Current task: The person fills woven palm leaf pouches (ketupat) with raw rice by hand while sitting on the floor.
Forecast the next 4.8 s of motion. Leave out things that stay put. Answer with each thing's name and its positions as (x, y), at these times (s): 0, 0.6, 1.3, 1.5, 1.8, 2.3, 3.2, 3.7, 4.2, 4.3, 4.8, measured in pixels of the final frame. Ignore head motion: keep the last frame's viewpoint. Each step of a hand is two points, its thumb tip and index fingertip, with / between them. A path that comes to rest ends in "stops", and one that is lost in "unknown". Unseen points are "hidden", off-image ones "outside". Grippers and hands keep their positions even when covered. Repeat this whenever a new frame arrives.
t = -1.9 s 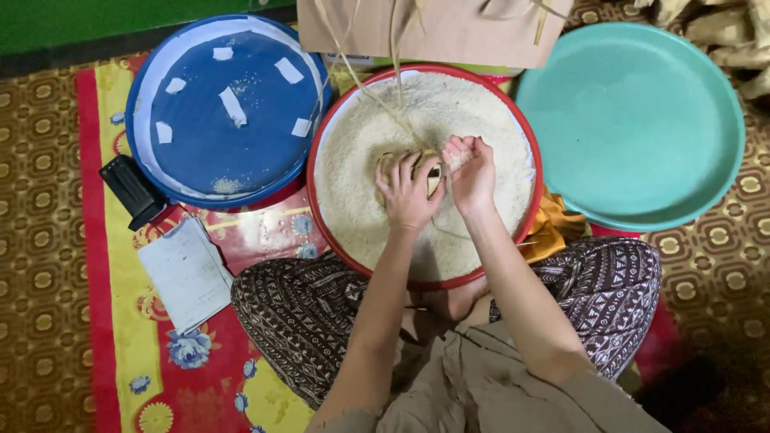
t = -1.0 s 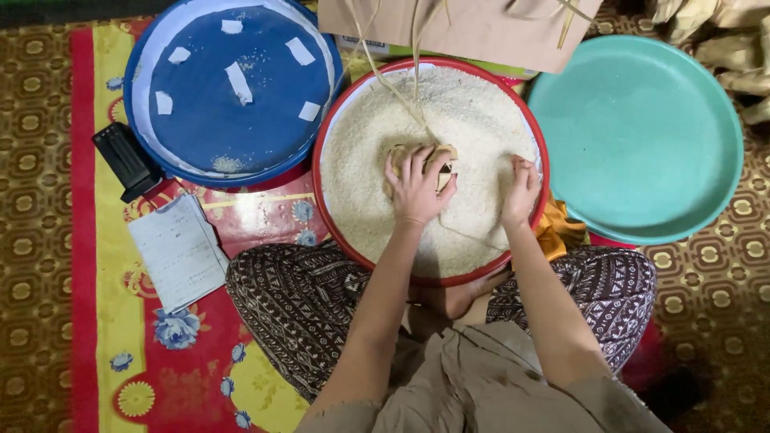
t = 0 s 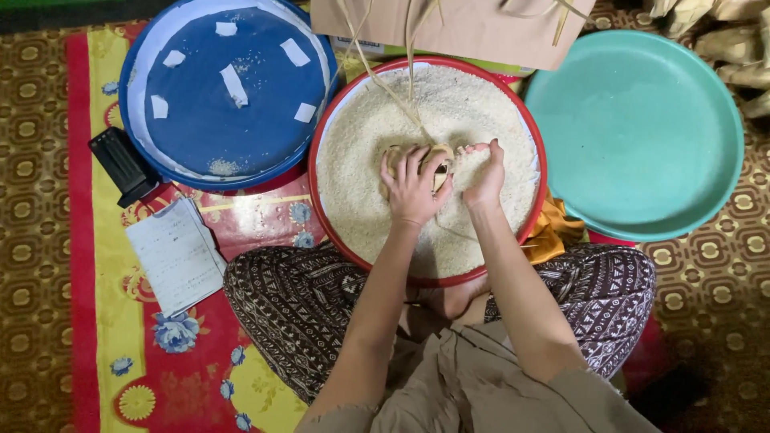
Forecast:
right hand: (500, 139)/(478, 145) (453, 129)/(432, 146) (496, 143)/(486, 138) (494, 126)/(477, 128) (465, 126)/(446, 136) (483, 141)/(477, 142) (501, 134)/(491, 132) (510, 150)/(497, 150) (459, 148)/(444, 158) (483, 142)/(467, 149) (497, 152)/(482, 148)

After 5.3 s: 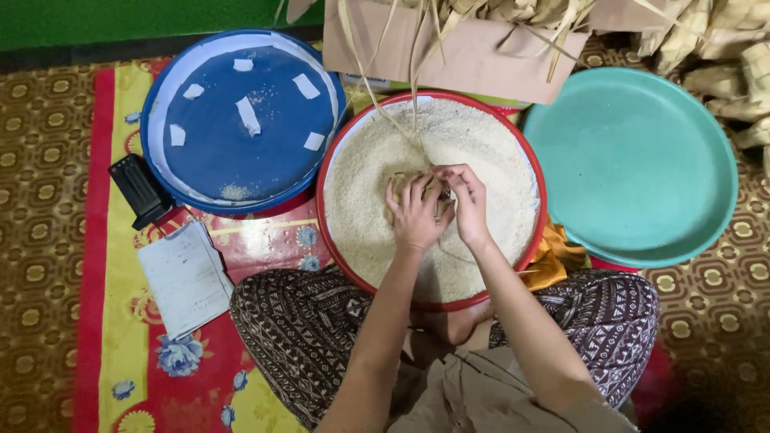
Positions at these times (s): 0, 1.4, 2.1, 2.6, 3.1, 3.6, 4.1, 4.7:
right hand: (451, 174)/(440, 174) (492, 168)/(481, 168) (494, 181)/(487, 180) (499, 165)/(486, 170) (463, 157)/(448, 170) (492, 171)/(478, 172) (476, 155)/(456, 169) (477, 175)/(469, 176)

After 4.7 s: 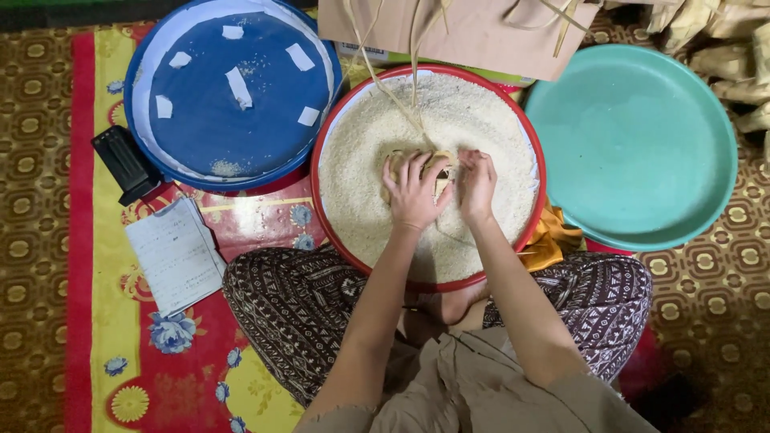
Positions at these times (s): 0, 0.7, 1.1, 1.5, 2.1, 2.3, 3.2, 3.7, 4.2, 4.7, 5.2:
right hand: (476, 154)/(467, 155) (462, 137)/(444, 148) (478, 155)/(472, 156) (492, 138)/(476, 142) (484, 153)/(476, 153) (476, 154)/(468, 155) (452, 140)/(435, 138) (486, 159)/(473, 157) (490, 135)/(468, 136) (511, 151)/(505, 151) (513, 166)/(501, 159)

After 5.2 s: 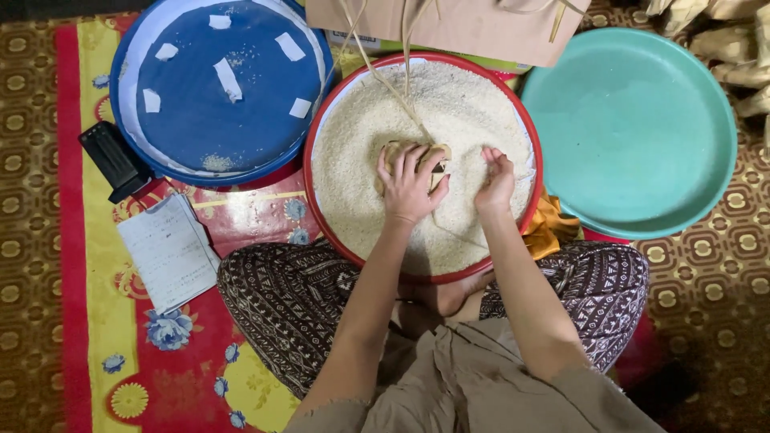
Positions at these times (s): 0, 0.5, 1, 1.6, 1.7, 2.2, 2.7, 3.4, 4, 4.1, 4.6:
right hand: (506, 155)/(494, 148) (476, 130)/(460, 132) (476, 135)/(463, 136) (497, 143)/(486, 140) (495, 137)/(481, 136) (469, 136)/(451, 140) (496, 153)/(488, 154) (465, 126)/(453, 118) (501, 129)/(492, 115) (504, 133)/(499, 117) (500, 155)/(489, 147)

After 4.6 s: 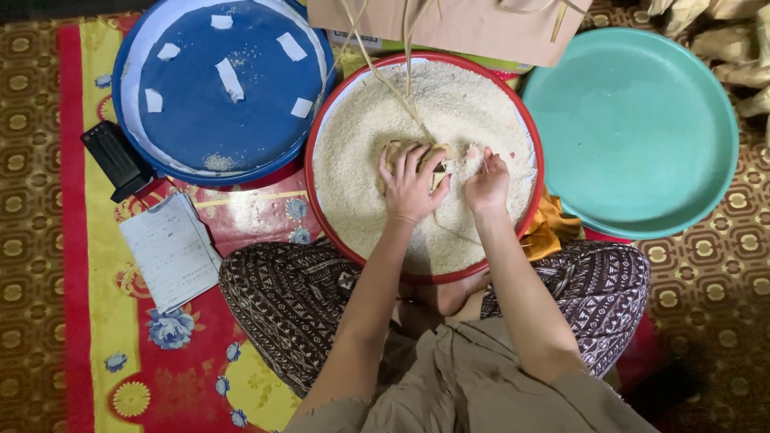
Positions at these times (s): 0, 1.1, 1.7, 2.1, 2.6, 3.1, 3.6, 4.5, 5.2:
right hand: (500, 153)/(489, 145) (475, 148)/(471, 150) (463, 127)/(446, 140) (472, 145)/(466, 135) (491, 156)/(479, 147) (452, 133)/(438, 136) (476, 145)/(466, 139) (473, 144)/(462, 139) (468, 128)/(450, 132)

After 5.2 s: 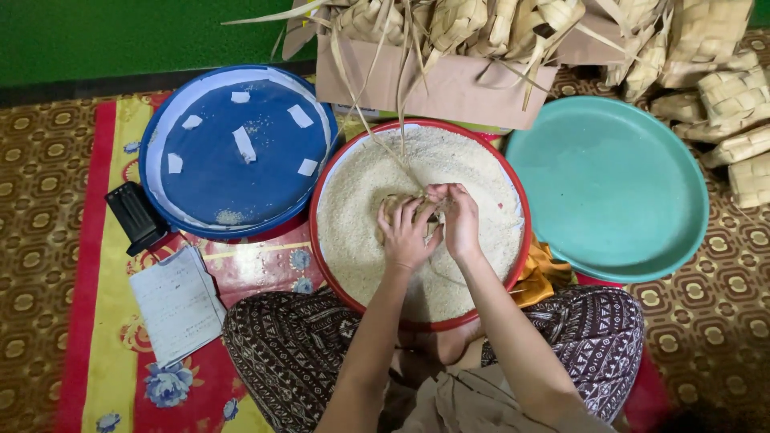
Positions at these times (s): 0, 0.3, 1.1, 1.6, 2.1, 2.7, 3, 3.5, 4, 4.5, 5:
woven palm leaf pouch (ketupat): (411, 218) (412, 219) (412, 217) (412, 219) (413, 219) (410, 220) (411, 222) (409, 219) (408, 219) (450, 198) (435, 215)
left hand: (440, 223)/(435, 205) (438, 225)/(436, 204) (441, 223)/(438, 202) (438, 224)/(436, 204) (440, 223)/(437, 203) (438, 226)/(436, 206) (438, 225)/(436, 205) (438, 222)/(433, 203) (425, 202)/(425, 191) (439, 172)/(440, 160) (420, 193)/(426, 182)
right hand: (456, 184)/(440, 188) (466, 192)/(457, 190) (471, 187)/(455, 186) (461, 190)/(452, 192) (481, 194)/(472, 193) (466, 194)/(457, 194) (468, 201)/(460, 199) (449, 189)/(438, 190) (434, 226)/(437, 207) (459, 224)/(469, 202) (429, 247)/(434, 227)

